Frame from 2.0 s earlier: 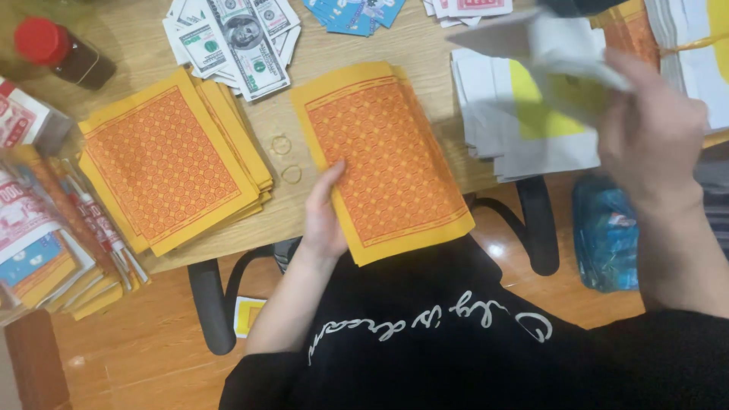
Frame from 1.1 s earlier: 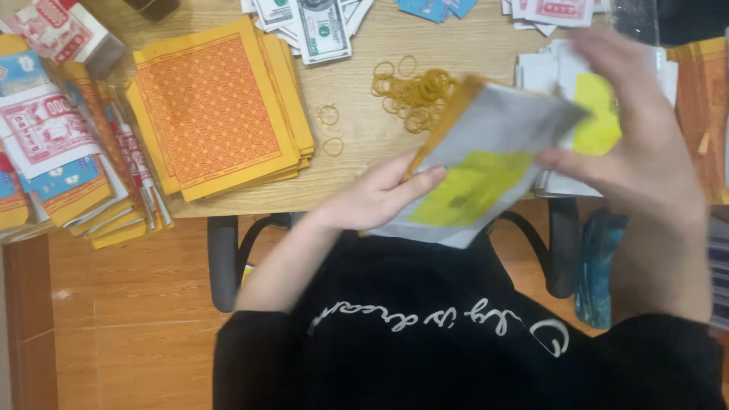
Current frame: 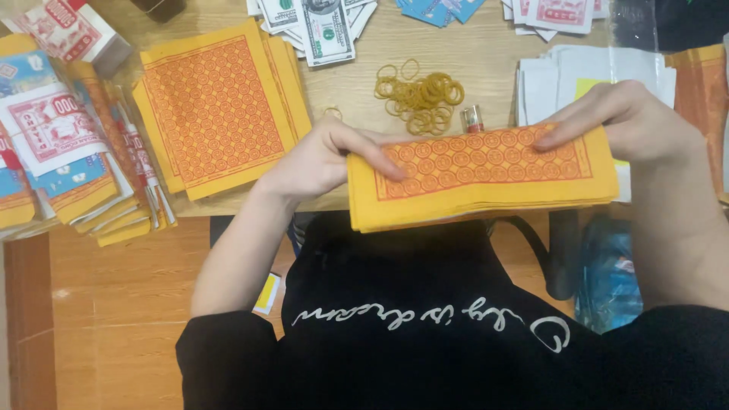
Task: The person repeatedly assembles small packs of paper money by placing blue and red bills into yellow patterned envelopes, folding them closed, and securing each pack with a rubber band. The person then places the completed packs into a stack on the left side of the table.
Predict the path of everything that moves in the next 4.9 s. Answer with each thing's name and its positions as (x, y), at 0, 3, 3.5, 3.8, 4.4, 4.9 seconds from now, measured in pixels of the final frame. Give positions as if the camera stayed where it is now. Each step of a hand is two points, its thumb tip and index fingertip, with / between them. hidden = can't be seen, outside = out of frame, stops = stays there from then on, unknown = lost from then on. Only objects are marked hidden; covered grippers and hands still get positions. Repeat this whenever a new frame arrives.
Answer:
yellow patterned paper sheets: (481, 177) (238, 101) (220, 109) (239, 94) (299, 88) (311, 95)
white paper sheets with yellow square: (484, 214) hidden hidden hidden (272, 27) (320, 63)
blue paper bill: hidden (231, 99) (209, 103) (215, 89) (313, 116) (300, 124)
imitation dollar bill: (327, 23) (327, 23) (326, 33) (324, 40) (322, 60) hidden
red and white paper bill: (560, 11) (560, 11) (560, 11) (560, 11) (560, 11) (531, 48)
left hand: (384, 177)/(403, 172) (238, 113)/(220, 89) (203, 112)/(181, 102) (219, 103)/(211, 81) (308, 110)/(300, 92) (305, 116)/(296, 76)
right hand: (572, 151)/(548, 144) (349, 70)/(293, 33) unknown

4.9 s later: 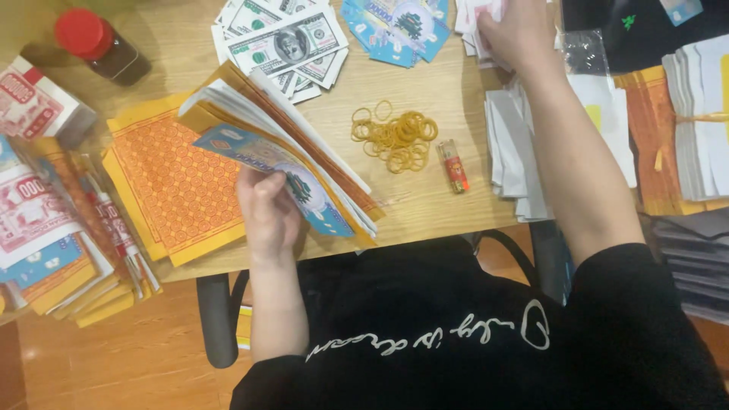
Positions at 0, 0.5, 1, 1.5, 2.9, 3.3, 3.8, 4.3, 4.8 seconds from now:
yellow patterned paper sheets: (285, 150) (301, 152) (403, 144) (374, 137) (233, 159) (254, 173) (332, 165) (369, 187) (367, 179)
white paper sheets with yellow square: (290, 120) hidden hidden hidden hidden hidden hidden hidden (357, 115)
blue paper bill: (277, 180) (293, 164) (405, 139) (378, 137) (222, 174) (244, 190) (333, 175) (363, 192) (371, 193)
red and white paper bill: (490, 62) (467, 106) (444, 150) (416, 127) (252, 169) (280, 187) (349, 172) (374, 192) (378, 193)
yellow rubber band: hidden hidden hidden hidden hidden (390, 109) (397, 121) (402, 153) (424, 164)
left hand: (281, 173)/(267, 133) (290, 165)/(282, 129) (393, 147)/(391, 118) (373, 139)/(362, 123) (219, 179)/(223, 149) (240, 189)/(249, 162) (320, 170)/(329, 145) (350, 172)/(363, 160) (355, 187)/(356, 155)

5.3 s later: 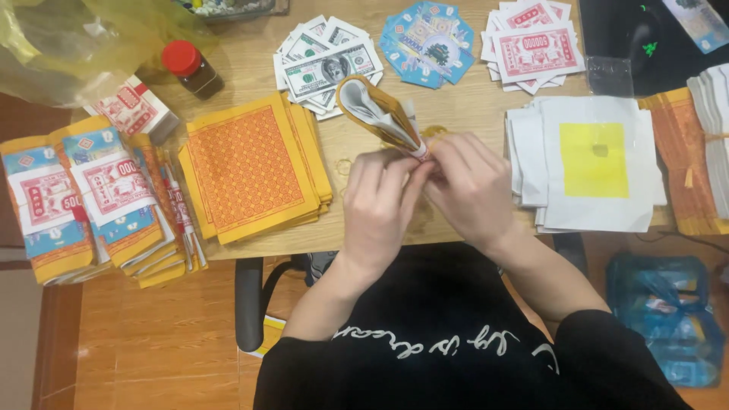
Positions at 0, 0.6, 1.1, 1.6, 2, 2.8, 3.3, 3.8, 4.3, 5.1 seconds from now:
yellow patterned paper sheets: (385, 120) (496, 137) (377, 163) (45, 218) (58, 204) stops
blue paper bill: (432, 173) (481, 159) (376, 177) (36, 216) (50, 202) stops
red and white paper bill: (417, 146) (474, 168) (377, 182) (35, 198) (55, 188) stops
yellow rubber band: (424, 157) (473, 169) (364, 189) hidden hidden hidden hidden hidden hidden hidden
yellow patterned paper sheets: (251, 166) (251, 166) (251, 166) (251, 166) (251, 166) (243, 163) (211, 141) (343, 180) (329, 184) (449, 246)
white paper sheets with yellow square: (593, 159) (593, 159) (593, 159) (593, 159) (593, 159) (593, 159) (593, 159) (593, 159) (594, 158) (505, 178)
clear plastic wrapper: (611, 89) (611, 89) (611, 89) (611, 89) (611, 89) (611, 89) (611, 89) (611, 89) (611, 89) (541, 116)
left hand: (434, 165)/(418, 161) (391, 174)/(386, 139) (332, 203)/(316, 155) outside/(9, 201) outside (211, 166)/(180, 153) (241, 194)/(201, 171) (330, 207)/(317, 170) (312, 206)/(297, 171) (432, 152)/(479, 145)
right hand: (426, 156)/(423, 149) (489, 164)/(497, 148) unknown

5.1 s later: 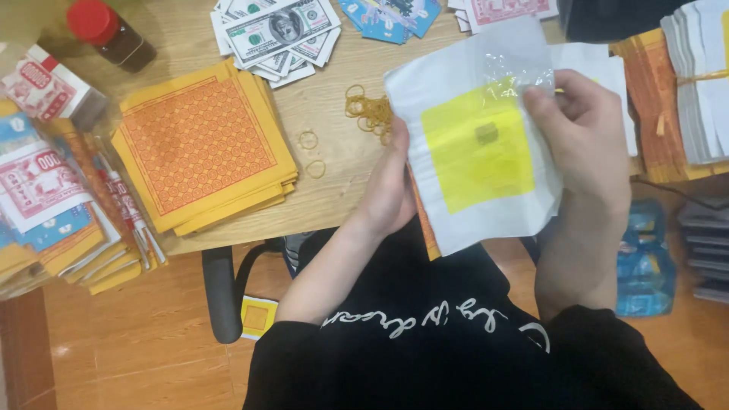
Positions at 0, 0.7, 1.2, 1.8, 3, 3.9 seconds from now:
yellow patterned paper sheets: (424, 222) (482, 107) (459, 87) (475, 185) (304, 145) (296, 119)
white paper sheets with yellow square: (478, 146) (435, 174) (445, 147) (498, 210) (324, 126) hidden
left hand: (399, 122)/(450, 109) (407, 172)/(417, 163) (343, 184)/(360, 134) (360, 202)/(397, 185) (289, 144)/(286, 126) (275, 122)/(271, 107)
right hand: (528, 91)/(520, 95) (643, 81)/(657, 49) (511, 117)/(511, 115) (565, 133)/(521, 146) unknown

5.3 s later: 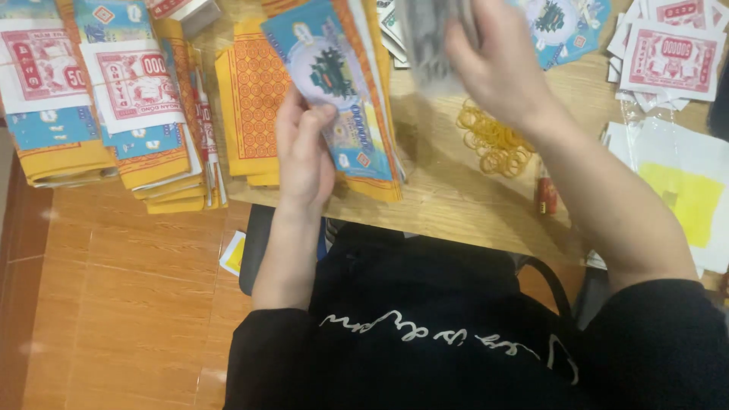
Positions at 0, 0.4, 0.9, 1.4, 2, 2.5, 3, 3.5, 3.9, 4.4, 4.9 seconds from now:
yellow patterned paper sheets: (342, 97) (396, 98) (386, 98) (415, 120) (515, 152) (501, 142) (491, 141) (425, 132) (417, 136) (508, 193) (475, 165)
white paper sheets with yellow square: hidden (409, 12) (410, 50) (457, 86) (487, 70) (520, 53) (509, 95) (422, 61) (421, 51) (545, 126) (496, 84)
blue paper bill: (330, 91) (390, 118) (380, 123) (409, 128) (512, 160) (497, 159) (487, 169) (429, 152) (416, 155) (497, 206) (467, 179)
imitation dollar bill: (433, 40) (476, 148) hidden hidden hidden hidden hidden hidden hidden hidden hidden
red and white paper bill: (670, 59) (670, 59) (678, 64) (647, 99) (590, 163) (560, 167) (502, 178) (440, 162) (429, 162) (507, 212) (479, 186)
yellow rubber band: hidden hidden hidden hidden hidden hidden hidden hidden (551, 141) (572, 163) (601, 193)
left hand: (332, 109)/(327, 84) (387, 135)/(380, 105) (381, 133)/(380, 108) (414, 140)/(412, 102) (498, 172)/(499, 146) (502, 175)/(482, 143) (490, 191)/(473, 162) (429, 163)/(426, 133) (418, 158)/(413, 118) (500, 196)/(500, 180) (467, 173)/(471, 149)
right hand: (447, 46)/(430, 25) (476, 120)/(449, 83) (669, 69)/(682, 27) outside (570, 199)/(561, 188) (531, 241)/(587, 161) (539, 191)/(569, 137) (551, 146)/(545, 130) (552, 139)/(555, 141) (526, 191)/(528, 169) (601, 203)/(615, 149)

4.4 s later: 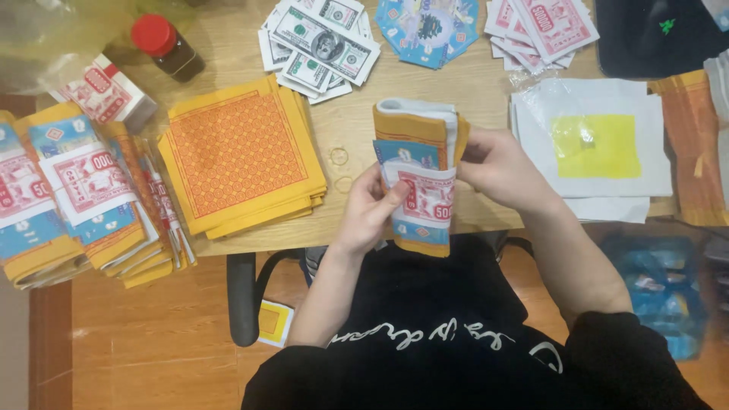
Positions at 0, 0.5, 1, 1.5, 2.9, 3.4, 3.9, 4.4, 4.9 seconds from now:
yellow patterned paper sheets: (419, 177) (382, 162) (407, 126) (387, 136) (18, 203) outside hidden hidden hidden
white paper sheets with yellow square: (421, 112) (366, 90) (399, 108) (375, 130) hidden hidden hidden hidden hidden
blue paper bill: (415, 191) (380, 176) hidden hidden (26, 206) outside hidden hidden hidden
red and white paper bill: (421, 194) (391, 179) (456, 162) (420, 113) (6, 185) outside hidden hidden hidden
yellow rubber band: (467, 136) (485, 153) (415, 177) (421, 164) hidden hidden hidden hidden hidden
yellow patterned paper sheets: (241, 154) (241, 154) (241, 154) (241, 154) (241, 154) (241, 154) (257, 147) (260, 117) (269, 119)
left hand: (406, 181)/(406, 168) (371, 170)/(372, 149) (420, 190)/(400, 170) (417, 215)/(438, 186) outside (197, 141)/(201, 124) (244, 136)/(236, 98) (255, 134)/(226, 127) (229, 107)/(208, 113)
right hand: (435, 171)/(430, 152) (491, 160)/(478, 112) (427, 164)/(439, 148) (428, 142)/(428, 139) (437, 115)/(428, 102) (501, 88)/(483, 80) (718, 61)/(700, 51) (614, 197)/(588, 147) (617, 170)/(597, 146)

